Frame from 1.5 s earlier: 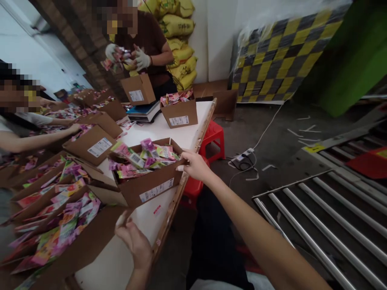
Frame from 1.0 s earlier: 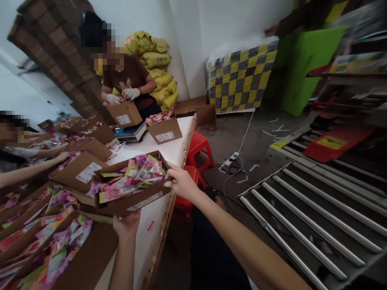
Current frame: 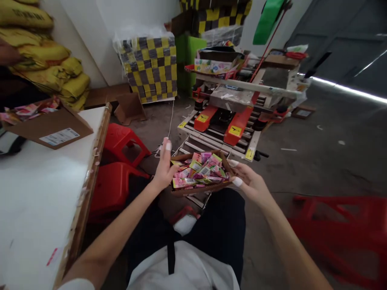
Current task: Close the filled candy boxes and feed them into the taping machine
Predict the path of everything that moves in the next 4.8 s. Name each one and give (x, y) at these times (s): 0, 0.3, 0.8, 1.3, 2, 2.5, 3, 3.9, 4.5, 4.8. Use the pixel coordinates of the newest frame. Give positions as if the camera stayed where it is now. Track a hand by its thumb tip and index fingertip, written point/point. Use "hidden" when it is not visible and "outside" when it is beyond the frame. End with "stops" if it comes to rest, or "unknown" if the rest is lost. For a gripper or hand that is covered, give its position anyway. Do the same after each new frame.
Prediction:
cardboard candy box: (201, 172) (198, 176) (196, 180) (196, 175) (195, 178) (192, 179) (194, 176) (195, 179) (191, 176) (194, 178)
left hand: (178, 167)/(170, 144) (205, 190)/(215, 169) (204, 182)/(206, 172) (197, 168)/(204, 162) (193, 175)/(189, 167) (173, 194)/(174, 196) (170, 190)/(173, 193) (181, 185)/(183, 185) (171, 169)/(173, 169) (192, 186)/(189, 162)
right hand: (229, 178)/(228, 162) (221, 178)/(218, 166) (214, 182)/(210, 175) (211, 165)/(212, 165) (206, 170)/(206, 156) (205, 171)/(207, 153) (209, 175)/(209, 158) (207, 183)/(207, 165) (203, 170)/(208, 162) (203, 171)/(207, 165)

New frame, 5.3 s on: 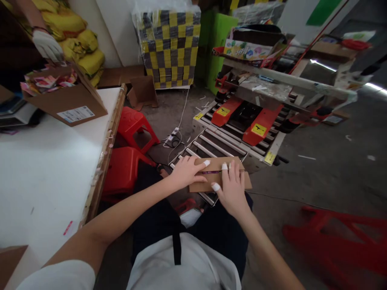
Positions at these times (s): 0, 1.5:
left hand: (206, 182)/(207, 164) (217, 160)/(213, 153)
right hand: (218, 177)/(225, 163) (228, 161)/(232, 151)

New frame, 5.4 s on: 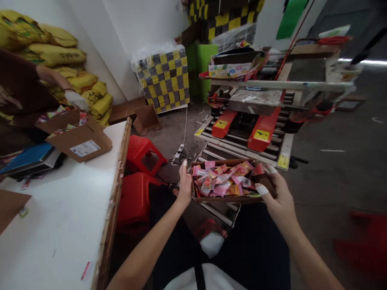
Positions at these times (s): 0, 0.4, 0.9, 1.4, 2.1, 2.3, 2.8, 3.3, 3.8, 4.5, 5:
cardboard candy box: (229, 181) (226, 182) (220, 178) (223, 179) (225, 181) (234, 179) (233, 144) (229, 120) hidden hidden hidden
cardboard candy box: (80, 141) (80, 141) (80, 141) (80, 141) (80, 141) (80, 141) (80, 141) (63, 155) (28, 222) outside (151, 218)
left hand: (197, 176)/(189, 159) (236, 203)/(241, 178) (228, 181)/(234, 171) (222, 180)/(213, 158) (224, 189)/(220, 178) (219, 185)/(219, 182) (174, 163)/(175, 157) (76, 160)/(72, 153) (26, 213)/(30, 213) outside/(34, 283) unknown
right hand: (258, 183)/(266, 166) (246, 187)/(235, 184) (238, 166)/(236, 165) (224, 172)/(224, 175) (228, 180)/(224, 166) (218, 192)/(221, 172) (221, 156)/(225, 142) (212, 143)/(211, 131) (132, 210)/(119, 194) (98, 250)/(79, 246) unknown

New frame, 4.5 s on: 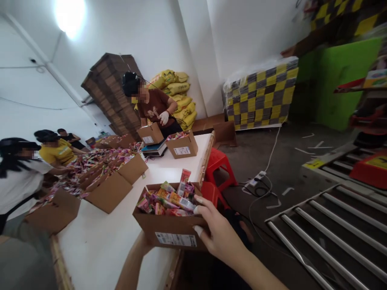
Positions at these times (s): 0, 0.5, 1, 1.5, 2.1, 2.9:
cardboard candy box: (172, 217) (276, 236) outside outside outside outside

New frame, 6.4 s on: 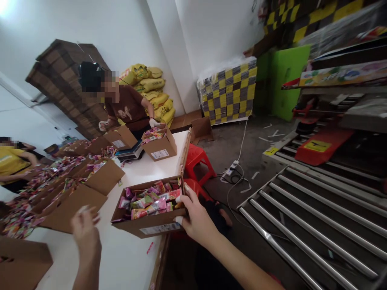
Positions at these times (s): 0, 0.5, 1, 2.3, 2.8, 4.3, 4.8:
cardboard candy box: (151, 209) (223, 207) (342, 231) (311, 217) (311, 222) hidden hidden
right hand: (180, 220)/(175, 204) (258, 232)/(269, 203) outside (331, 223)/(321, 213) (368, 230)/(374, 200) unknown

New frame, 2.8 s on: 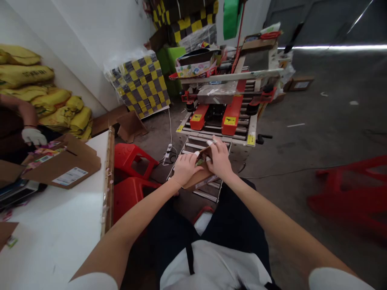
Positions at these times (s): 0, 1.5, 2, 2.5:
cardboard candy box: (62, 165) (62, 165) (59, 167) (42, 234)
left hand: (203, 169)/(196, 155) (102, 170)/(95, 167) (64, 166)/(64, 166) (5, 247)/(13, 248)

